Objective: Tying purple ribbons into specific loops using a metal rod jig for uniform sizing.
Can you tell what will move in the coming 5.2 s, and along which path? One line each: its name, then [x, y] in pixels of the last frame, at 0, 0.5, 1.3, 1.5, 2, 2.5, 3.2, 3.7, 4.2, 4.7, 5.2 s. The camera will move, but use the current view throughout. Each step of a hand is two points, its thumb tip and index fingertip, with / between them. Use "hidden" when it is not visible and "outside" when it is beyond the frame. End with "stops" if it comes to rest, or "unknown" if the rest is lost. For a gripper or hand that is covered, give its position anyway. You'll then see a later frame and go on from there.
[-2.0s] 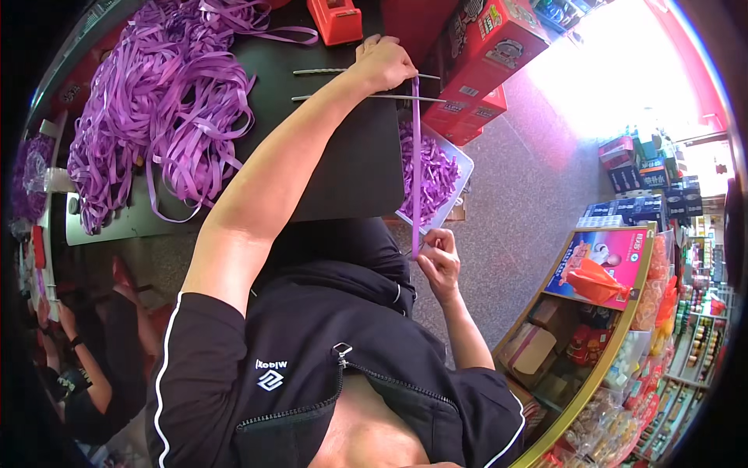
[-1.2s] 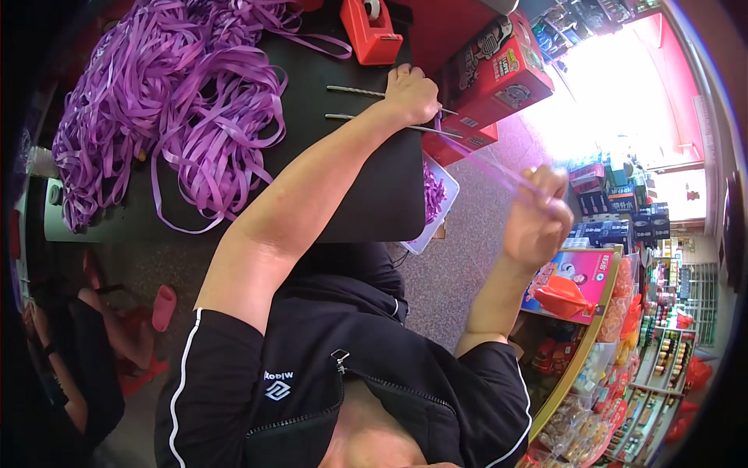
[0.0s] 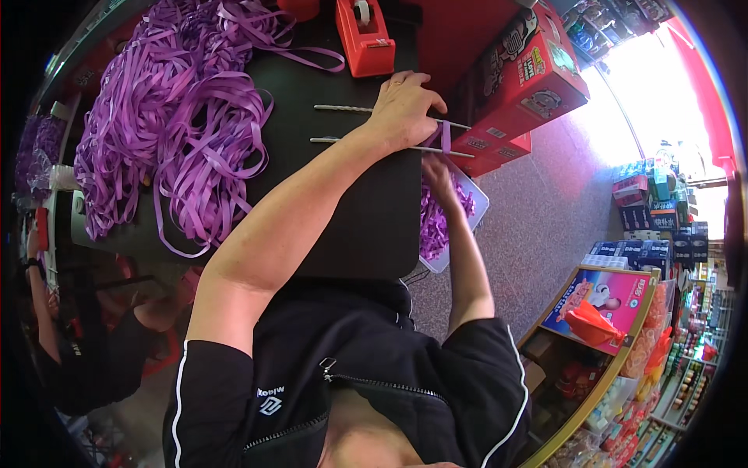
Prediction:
purple ribbon: [445, 137] [444, 184] [451, 106] [445, 122] [445, 130] [444, 132] [444, 141] [453, 152] [443, 144] hidden hidden
right hand: [420, 165]/[418, 166] [452, 257]/[442, 243] [476, 62]/[457, 64] [447, 94]/[439, 92] [460, 146]/[455, 144] [444, 141]/[437, 141] [468, 150]/[444, 159] [475, 143]/[447, 156] [475, 63]/[462, 57] [393, 12]/[395, 21] [400, 22]/[408, 31]

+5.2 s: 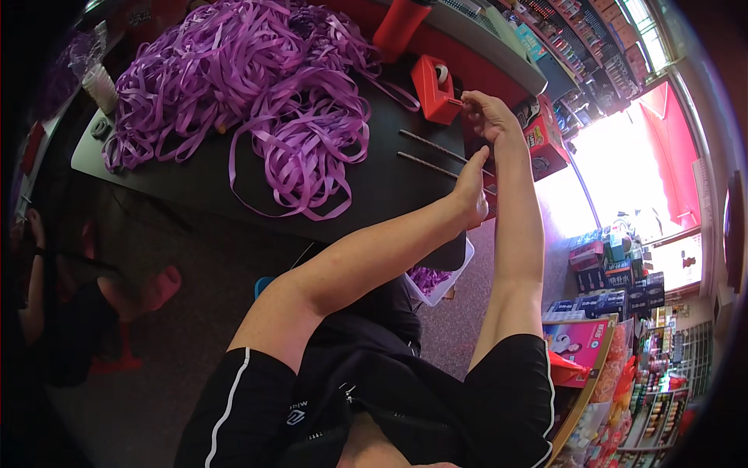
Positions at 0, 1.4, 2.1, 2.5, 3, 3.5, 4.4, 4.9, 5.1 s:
left hand: [486, 145]/[489, 160] [476, 139]/[495, 147] [490, 158]/[492, 164] [496, 169]/[493, 169] [494, 165]/[492, 164] [485, 154]/[484, 156] [481, 152]/[482, 154] stops
right hand: [464, 91]/[466, 98] [446, 98]/[442, 108] [503, 172]/[494, 172] [505, 174]/[491, 176] [501, 179]/[494, 175] [480, 172]/[477, 175] [471, 176]/[479, 179] [476, 181]/[466, 177] [466, 180]/[454, 168]

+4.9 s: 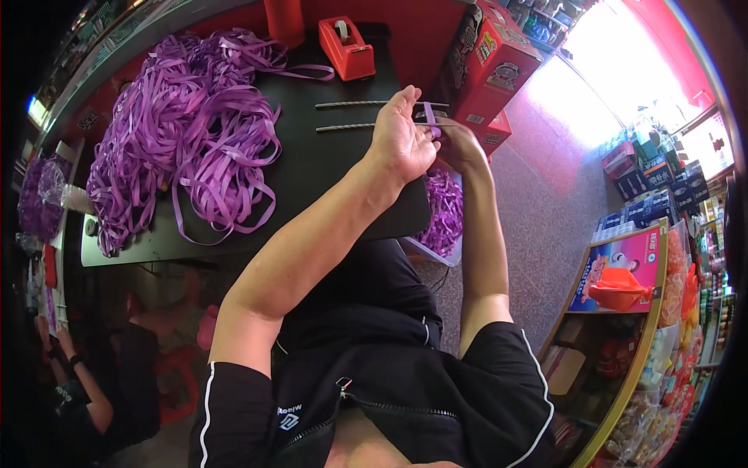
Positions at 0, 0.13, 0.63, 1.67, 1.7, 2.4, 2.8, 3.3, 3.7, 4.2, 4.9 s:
right hand: [440, 119]/[428, 119] [425, 122]/[409, 115] [430, 122]/[414, 116] [446, 91]/[437, 104] [454, 87]/[442, 100] [446, 107]/[449, 112] [443, 119]/[438, 123] [426, 115]/[414, 112] [454, 106]/[451, 110] [432, 110]/[439, 111] [441, 102]/[444, 115]

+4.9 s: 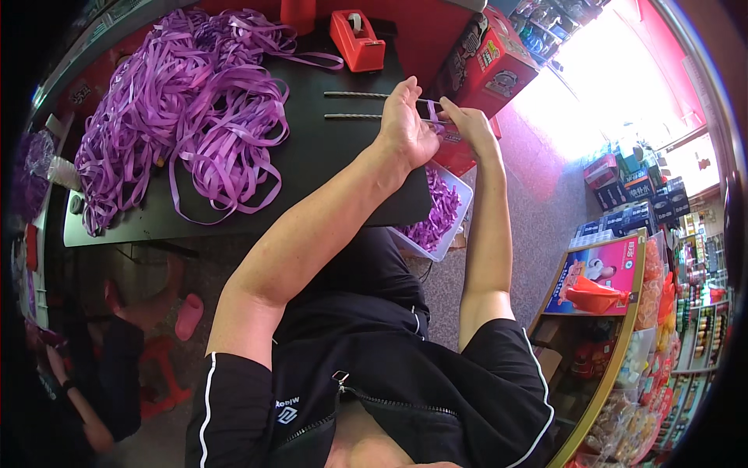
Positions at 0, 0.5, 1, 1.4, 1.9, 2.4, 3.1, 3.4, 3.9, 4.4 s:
purple ribbon: [434, 113] [430, 114] [432, 121] [485, 141] [467, 185] hidden hidden hidden hidden hidden
left hand: [411, 79]/[419, 87] [425, 80]/[428, 93] [397, 114]/[388, 88] unknown
right hand: [443, 102]/[443, 115] [441, 100]/[443, 108] [427, 101]/[422, 101] [484, 127]/[480, 131] [450, 200]/[443, 199] [588, 433]/[598, 458] [517, 320]/[533, 334] [478, 274]/[474, 278] [214, 129]/[219, 120] [190, 108]/[187, 108]

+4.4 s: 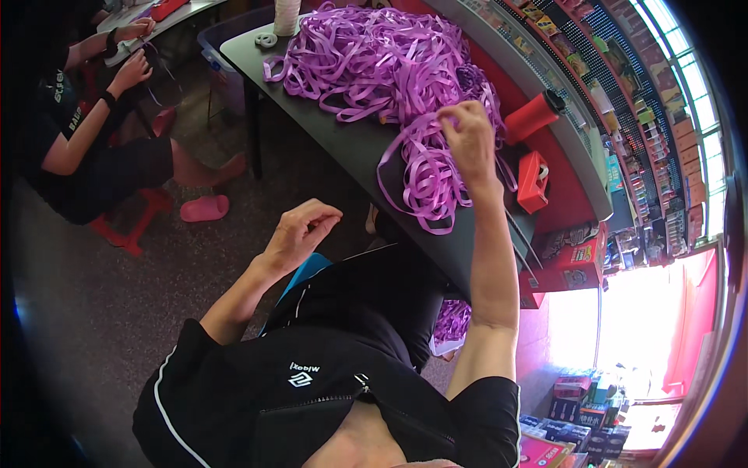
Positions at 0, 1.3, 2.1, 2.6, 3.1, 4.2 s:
purple ribbon: [421, 131] [526, 331] [521, 265] [522, 264] [517, 264] [498, 268]
left hand: [334, 221]/[339, 215] [553, 332]/[547, 327] [551, 245]/[550, 242] [538, 253]/[538, 249] [533, 256]/[530, 253] [532, 256]/[529, 252]
right hand: [447, 124]/[444, 120] [543, 341]/[543, 333] [526, 267]/[522, 263] [520, 265]/[519, 261] [517, 269]/[517, 264] [473, 278]/[474, 278]

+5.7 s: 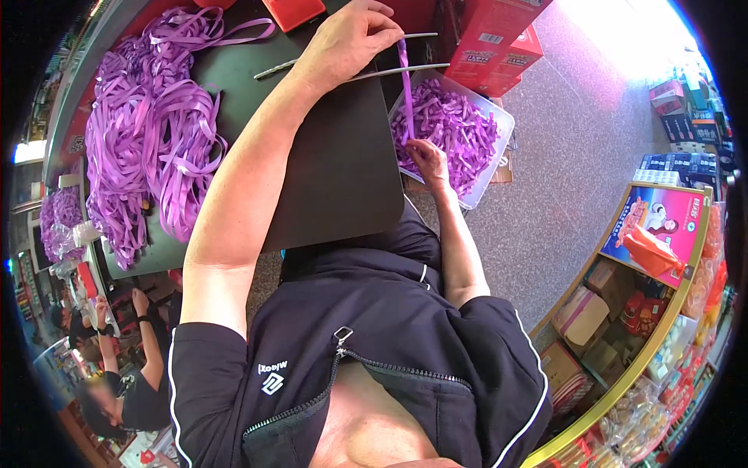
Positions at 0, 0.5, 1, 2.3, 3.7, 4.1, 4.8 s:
purple ribbon: [408, 96] [405, 108] [408, 67] [416, 75] [415, 121] [441, 165] [498, 123]
left hand: [401, 32]/[396, 32] [400, 33]/[394, 33] [397, 33]/[391, 29] [401, 33]/[397, 28] [401, 32]/[399, 33] [401, 26]/[398, 24] [411, 30]/[413, 30]
right hand: [411, 149]/[408, 141] [411, 167]/[407, 157] [422, 60]/[418, 45] [417, 95]/[418, 89] [426, 208]/[426, 201] [456, 301]/[459, 283] [582, 296]/[578, 244]

